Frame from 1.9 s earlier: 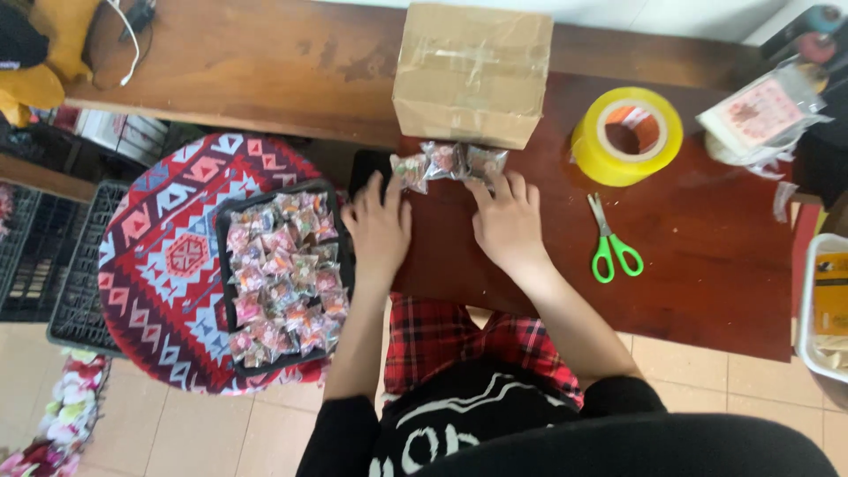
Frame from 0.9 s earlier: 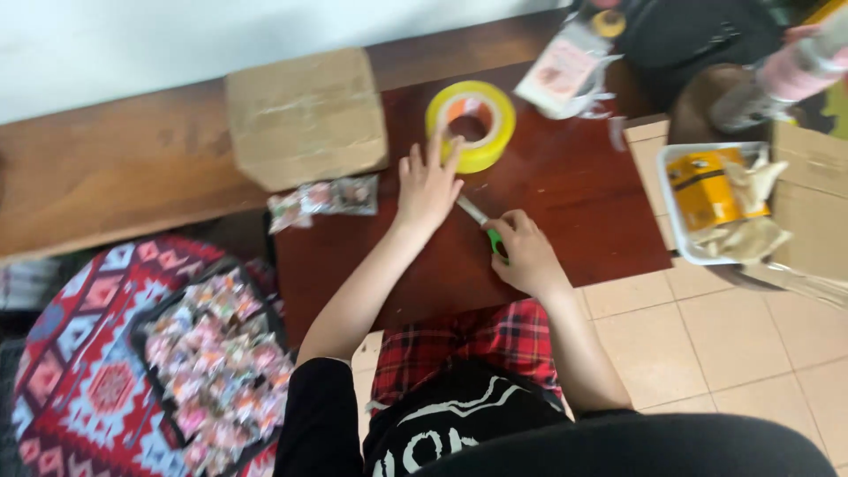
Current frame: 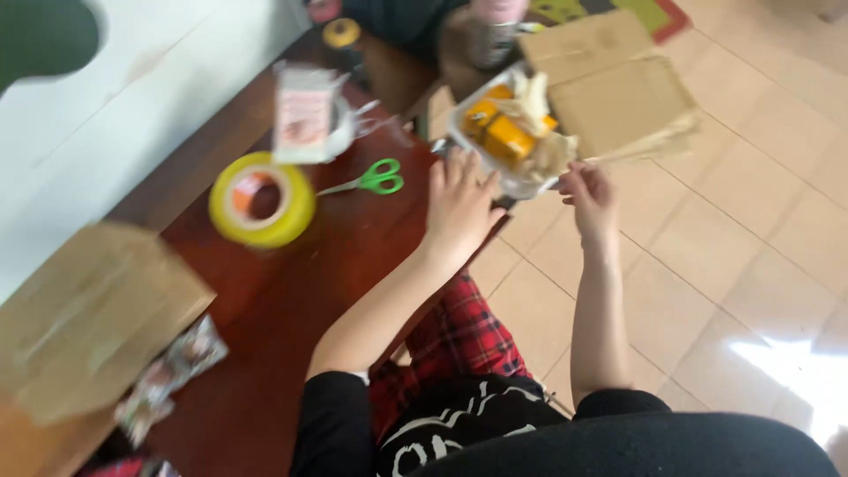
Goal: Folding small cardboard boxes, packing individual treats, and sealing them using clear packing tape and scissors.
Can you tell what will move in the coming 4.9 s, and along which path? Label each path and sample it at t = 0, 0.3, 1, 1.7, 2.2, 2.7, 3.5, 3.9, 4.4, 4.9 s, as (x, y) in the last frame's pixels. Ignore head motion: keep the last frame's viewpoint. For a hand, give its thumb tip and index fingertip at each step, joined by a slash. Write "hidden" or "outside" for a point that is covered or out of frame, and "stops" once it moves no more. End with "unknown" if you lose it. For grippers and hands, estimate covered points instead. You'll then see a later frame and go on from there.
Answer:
small folding cardboard box: (610, 90) (603, 78) (614, 94) (417, 139) (364, 276) (359, 293) (325, 301) (299, 320) (272, 323) (281, 315)
left hand: (498, 215)/(491, 169) (580, 168)/(587, 131) (601, 159)/(596, 141) (348, 192)/(252, 148) (314, 341)/(267, 338) (355, 362)/(313, 357) (359, 390)/(221, 350) (326, 390)/(261, 354) (271, 412)/(221, 373) (322, 370)/(305, 365)
right hand: (570, 173)/(569, 166) (622, 129)/(647, 136) (625, 141)/(616, 150) (490, 202)/(486, 195) (416, 259)/(413, 227) (397, 315)/(388, 255) (379, 319)/(360, 235) (353, 362)/(327, 316) (338, 320)/(325, 308) (260, 250)/(249, 198)

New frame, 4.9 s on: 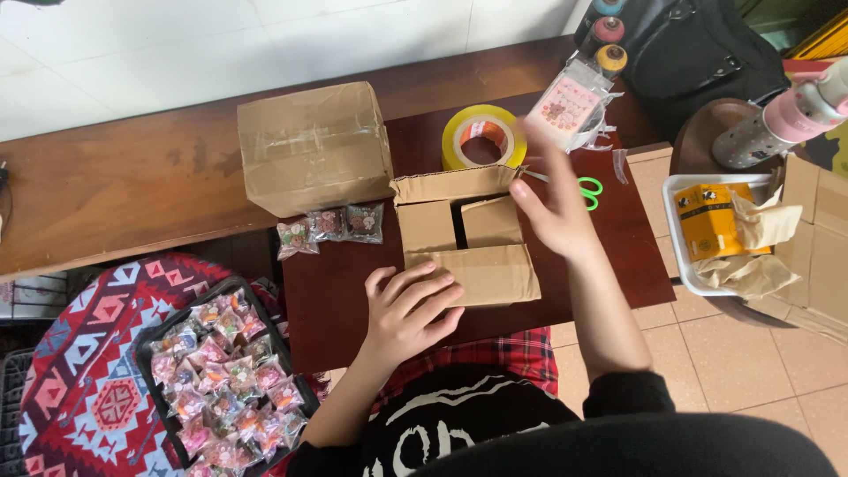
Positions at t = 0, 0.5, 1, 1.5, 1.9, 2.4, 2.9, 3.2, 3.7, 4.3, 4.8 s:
yellowish packing tape roll: (484, 143) (484, 143) (484, 156) (515, 153) (564, 174) (572, 208) (494, 195) (489, 198) (488, 201) (483, 203) (496, 199)
small folding cardboard box: (465, 241) (476, 287) (484, 285) (474, 279) (443, 243) (497, 273) (472, 294) stops
left hand: (459, 306)/(457, 293) (479, 355)/(468, 281) (482, 344)/(462, 288) (481, 342)/(457, 277) (423, 272)/(391, 220) (491, 318)/(466, 262) (434, 262)/(431, 251) (443, 246)/(421, 207) (423, 233)/(417, 231) (415, 229)/(404, 228) (378, 227)/(370, 230)
right hand: (513, 182)/(524, 136) (495, 315)/(482, 275) (491, 206)/(492, 166) (528, 188)/(535, 165) (595, 193)/(586, 181) (591, 219)/(602, 203) (463, 242)/(501, 217) (459, 248)/(495, 222) (459, 250)/(493, 225) (459, 257)/(492, 226) (510, 251)/(498, 241)

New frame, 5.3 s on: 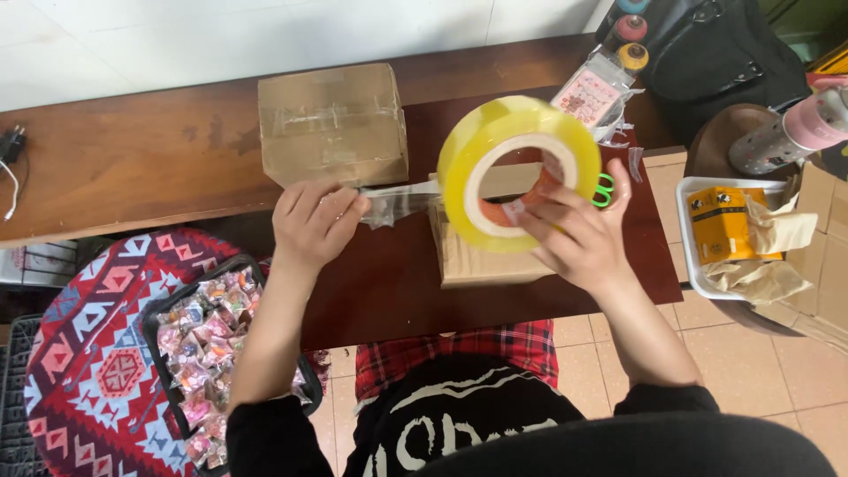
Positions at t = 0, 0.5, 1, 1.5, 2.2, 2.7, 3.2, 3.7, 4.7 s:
yellowish packing tape roll: (518, 174) (622, 147) (626, 180) (620, 189) (655, 229) (643, 242) (621, 195) (547, 208) (576, 201)
left hand: (364, 193)/(360, 203) (449, 217)/(437, 210) (470, 204)/(462, 196) (470, 206)/(466, 192) (482, 204)/(496, 199) (460, 204)/(466, 204) (446, 195)/(448, 179) (357, 190)/(365, 199) (388, 163)/(382, 170)
right hand: (518, 235)/(519, 214) (590, 216)/(604, 208) (567, 212)/(590, 221) (575, 242)/(636, 228) (665, 249)/(702, 209) (668, 246)/(694, 217) (643, 215)/(650, 190) (569, 224)/(571, 184) (604, 201)/(595, 172)

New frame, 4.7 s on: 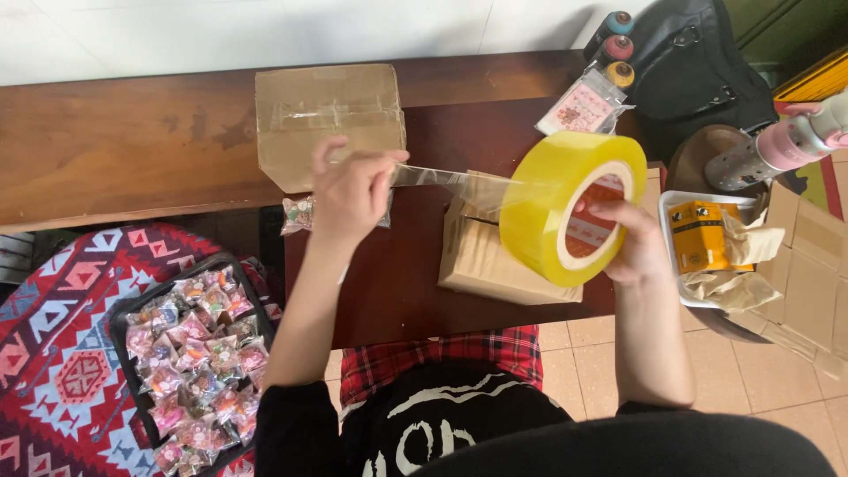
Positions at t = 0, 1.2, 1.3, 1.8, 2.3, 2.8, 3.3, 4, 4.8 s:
yellowish packing tape roll: (574, 208) (589, 204) (607, 191) (638, 183) (586, 284) (589, 204) (569, 208) (680, 180) (717, 183)
left hand: (388, 162)/(383, 169) (424, 195)/(427, 192) (418, 190)/(421, 187) (396, 186)/(394, 180) (431, 242)/(418, 244) (398, 177)/(391, 187) (403, 168)/(393, 167) (417, 167)/(409, 176) (424, 176)/(421, 180)
right hand: (598, 209)/(590, 181) (616, 196)/(606, 160) (632, 192)/(627, 151) (655, 195)/(691, 133) (652, 264)/(597, 214) (620, 200)/(603, 159) (600, 214)/(584, 169) (726, 195)/(734, 154) (749, 191)/(729, 148)

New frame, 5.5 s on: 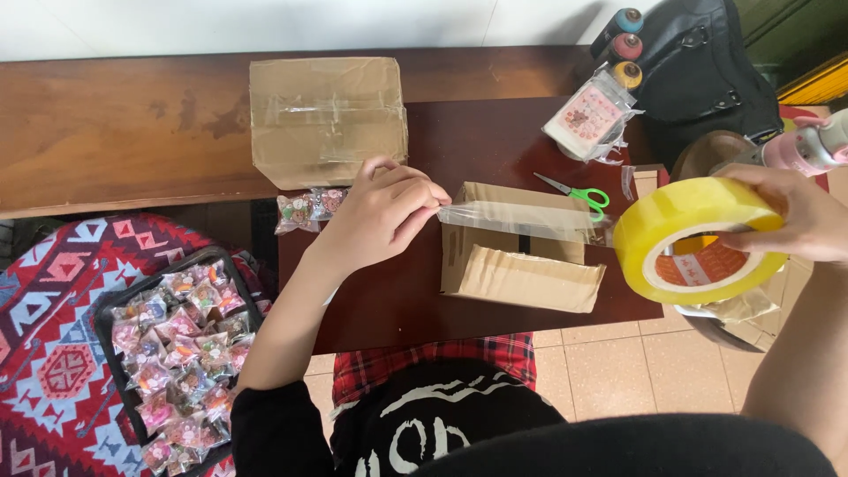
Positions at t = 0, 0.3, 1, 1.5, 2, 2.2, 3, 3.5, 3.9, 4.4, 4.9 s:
yellowish packing tape roll: (701, 241) (705, 242) (758, 219) (764, 205) (778, 208) (779, 222) (734, 260) (706, 274) (699, 279) (660, 280) (629, 282)
small folding cardboard box: (521, 249) (521, 249) (521, 249) (521, 249) (523, 234) (524, 234) (559, 238) (568, 238) (574, 238) (573, 236) (557, 233)
left hand: (437, 206)/(431, 210) (437, 213)/(438, 212) (455, 231)/(456, 226) (445, 230)/(439, 194) (511, 309)/(508, 250) (501, 282)/(496, 236) (486, 255)/(509, 185) (484, 247)/(506, 199) (483, 246)/(505, 198) (537, 282)/(536, 232) (547, 321)/(553, 226)
right hand: (724, 245)/(702, 201) (728, 246)/(709, 200) (775, 212)/(746, 161) (782, 195)/(759, 153) (806, 189)/(801, 159) (796, 205)/(778, 170) (734, 258)/(727, 199) (701, 280)/(700, 222) (691, 286)/(686, 222) (661, 306)/(670, 248) (626, 305)/(650, 267)

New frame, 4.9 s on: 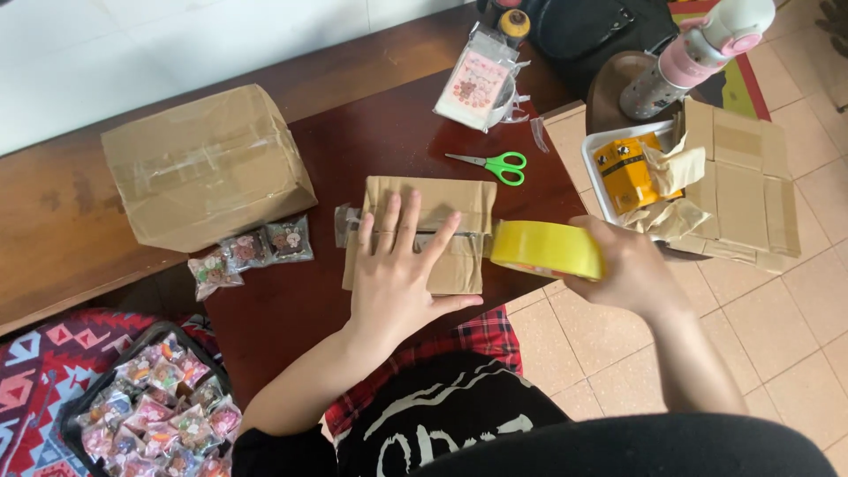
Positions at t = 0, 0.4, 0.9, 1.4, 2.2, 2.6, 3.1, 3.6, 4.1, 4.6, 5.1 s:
green-handled scissors: (494, 164) (494, 164) (494, 164) (494, 164) (494, 164) (494, 164) (470, 160) (467, 168) (487, 168) (532, 295) (488, 275)
yellowish packing tape roll: (547, 249) (524, 231) (520, 241) (509, 230) (536, 227) stops
small folding cardboard box: (421, 237) (415, 245) (407, 248) (404, 246) (418, 245) (412, 243) (411, 238) (415, 238) (414, 250) stops
left hand: (480, 308)/(457, 215) (464, 292)/(421, 215) (439, 294)/(429, 235) (449, 295)/(420, 234) (381, 275)/(331, 238) (445, 300)/(433, 247) (451, 295)/(430, 242) (452, 286)/(430, 239) (467, 294)/(433, 245) (474, 286)/(460, 227) (472, 285)/(457, 227)
right hand: (559, 268)/(570, 225) (544, 249)/(542, 210) (549, 252)/(536, 214) (540, 229)/(513, 195) (444, 265)/(475, 211) (483, 228)/(486, 181) (481, 195)/(478, 159) (501, 182)/(492, 168) (509, 167)/(506, 164) (575, 301)/(513, 297) (513, 285)/(468, 278)

